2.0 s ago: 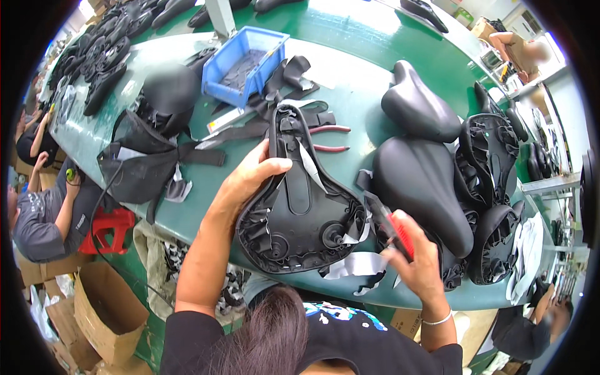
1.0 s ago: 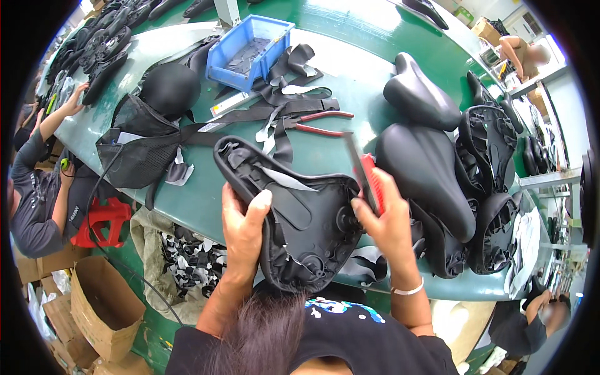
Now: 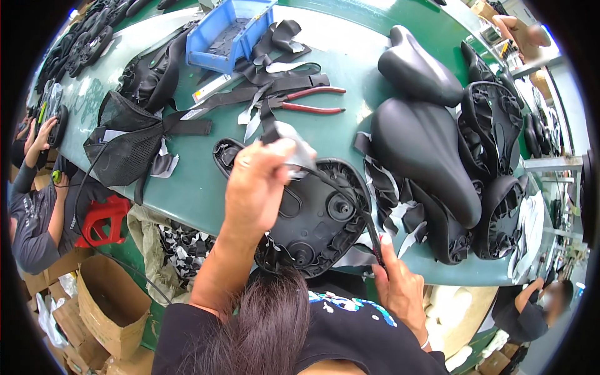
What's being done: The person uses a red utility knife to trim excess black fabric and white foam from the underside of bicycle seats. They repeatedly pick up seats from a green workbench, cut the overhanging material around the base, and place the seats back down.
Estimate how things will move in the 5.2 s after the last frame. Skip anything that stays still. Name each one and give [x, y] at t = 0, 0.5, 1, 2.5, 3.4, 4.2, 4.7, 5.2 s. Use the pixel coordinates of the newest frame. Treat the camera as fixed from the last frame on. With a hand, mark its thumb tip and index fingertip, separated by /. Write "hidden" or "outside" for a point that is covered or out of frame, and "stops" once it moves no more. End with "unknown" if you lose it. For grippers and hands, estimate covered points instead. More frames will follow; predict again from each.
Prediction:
red utility knife: [377, 246] [372, 206] [364, 175] [390, 257] [396, 267] [391, 268] [433, 157] [247, 165]
black bicycle seat: [305, 214] [293, 214] [295, 182] [341, 230] [317, 233] [326, 218] outside outside
red-handled pliers: [303, 100] [303, 100] [303, 100] [303, 100] [303, 100] [303, 100] [303, 100] [308, 116]
long black and white fabric strip: [295, 150] [311, 147] [314, 115] [373, 104] [331, 116] [331, 116] [331, 116] hidden
small black and white fabric scrap: hidden hidden hidden [372, 248] [369, 241] [240, 102] hidden hidden
left hand: [297, 157]/[301, 172] [293, 128]/[308, 142] [317, 109]/[301, 116] [372, 61]/[369, 94] [368, 244]/[353, 239] [243, 115]/[251, 127] [276, 55]/[287, 71] [265, 135]/[260, 140]
right hand: [377, 266]/[382, 234] [374, 232]/[377, 197] [372, 209]/[372, 173] [382, 278]/[399, 247] [390, 277]/[404, 247] [391, 288]/[401, 259] [434, 162]/[435, 140] [316, 141]/[314, 126]

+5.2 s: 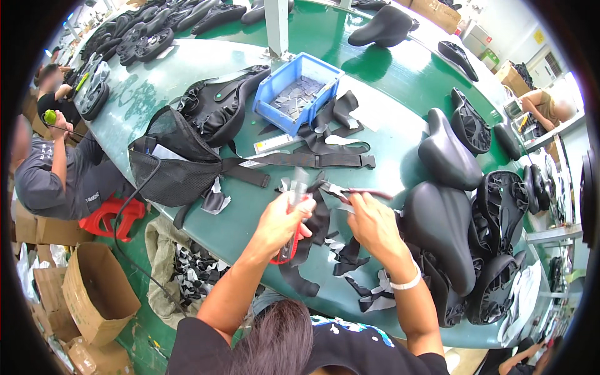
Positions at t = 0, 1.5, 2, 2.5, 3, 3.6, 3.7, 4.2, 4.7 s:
red utility knife: [292, 223] [311, 248] [297, 179] [470, 132] [475, 128] [393, 272] [387, 265] [369, 301] [419, 237]
black bicycle seat with green sticker: [470, 124] [470, 124] [470, 124] [449, 106] [453, 98] [328, 253] [329, 251] [318, 263] [328, 272]
red-handled pliers: [354, 194] [351, 245] [352, 128] [356, 136] stops
left hand: [315, 202]/[306, 202] [320, 248]/[321, 243] [295, 153]/[311, 152] [411, 181]/[440, 156] [399, 166]/[399, 148] [326, 202]/[328, 193] [339, 203]/[337, 195] [307, 213]/[303, 212] [298, 236]/[276, 217]
right hand: [354, 213]/[355, 200] [352, 261]/[349, 262] [348, 157]/[353, 131] [461, 130]/[464, 127] [463, 125]/[464, 127] [392, 288]/[399, 261] [394, 282]/[391, 259] [364, 315]/[380, 289] [402, 252]/[417, 228]

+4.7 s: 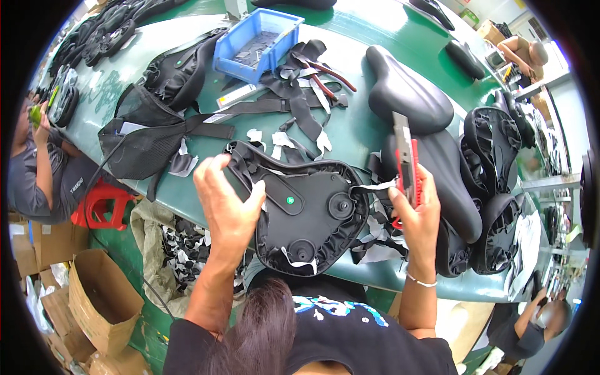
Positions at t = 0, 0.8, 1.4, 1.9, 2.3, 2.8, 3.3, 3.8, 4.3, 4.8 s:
red utility knife: [407, 171] [376, 222] [378, 210] [377, 172] [397, 191] [389, 191] [389, 223] [384, 261] [507, 67] [442, 40]
black bicycle seat with green sticker: [302, 208] [307, 210] [314, 205] [311, 209] [314, 202] [316, 190] [313, 226] [323, 227] [357, 10] [355, 11]
black fabric strip: hidden [336, 157] [304, 112] [304, 112] [304, 112] [304, 112] [304, 112] hidden hidden hidden
thin black and white fabric strip: hidden hidden hidden hidden [360, 186] [318, 149] [316, 184] [283, 131] hidden hidden
left hand: [271, 181]/[244, 163] [341, 152]/[343, 167] [321, 152]/[310, 148] [312, 157]/[302, 145] [358, 188]/[347, 187] [306, 131]/[312, 140] [299, 160]/[285, 155] [283, 126]/[286, 128] [352, 141]/[349, 133] [367, 154]/[367, 156]
right hand: [390, 189]/[403, 162] [376, 248]/[383, 215] [382, 244]/[386, 210] [367, 200]/[381, 168] [382, 214]/[398, 181] [402, 226]/[397, 195] [398, 248]/[390, 214] [383, 277]/[395, 247] [500, 70]/[501, 67] [436, 30]/[440, 34]

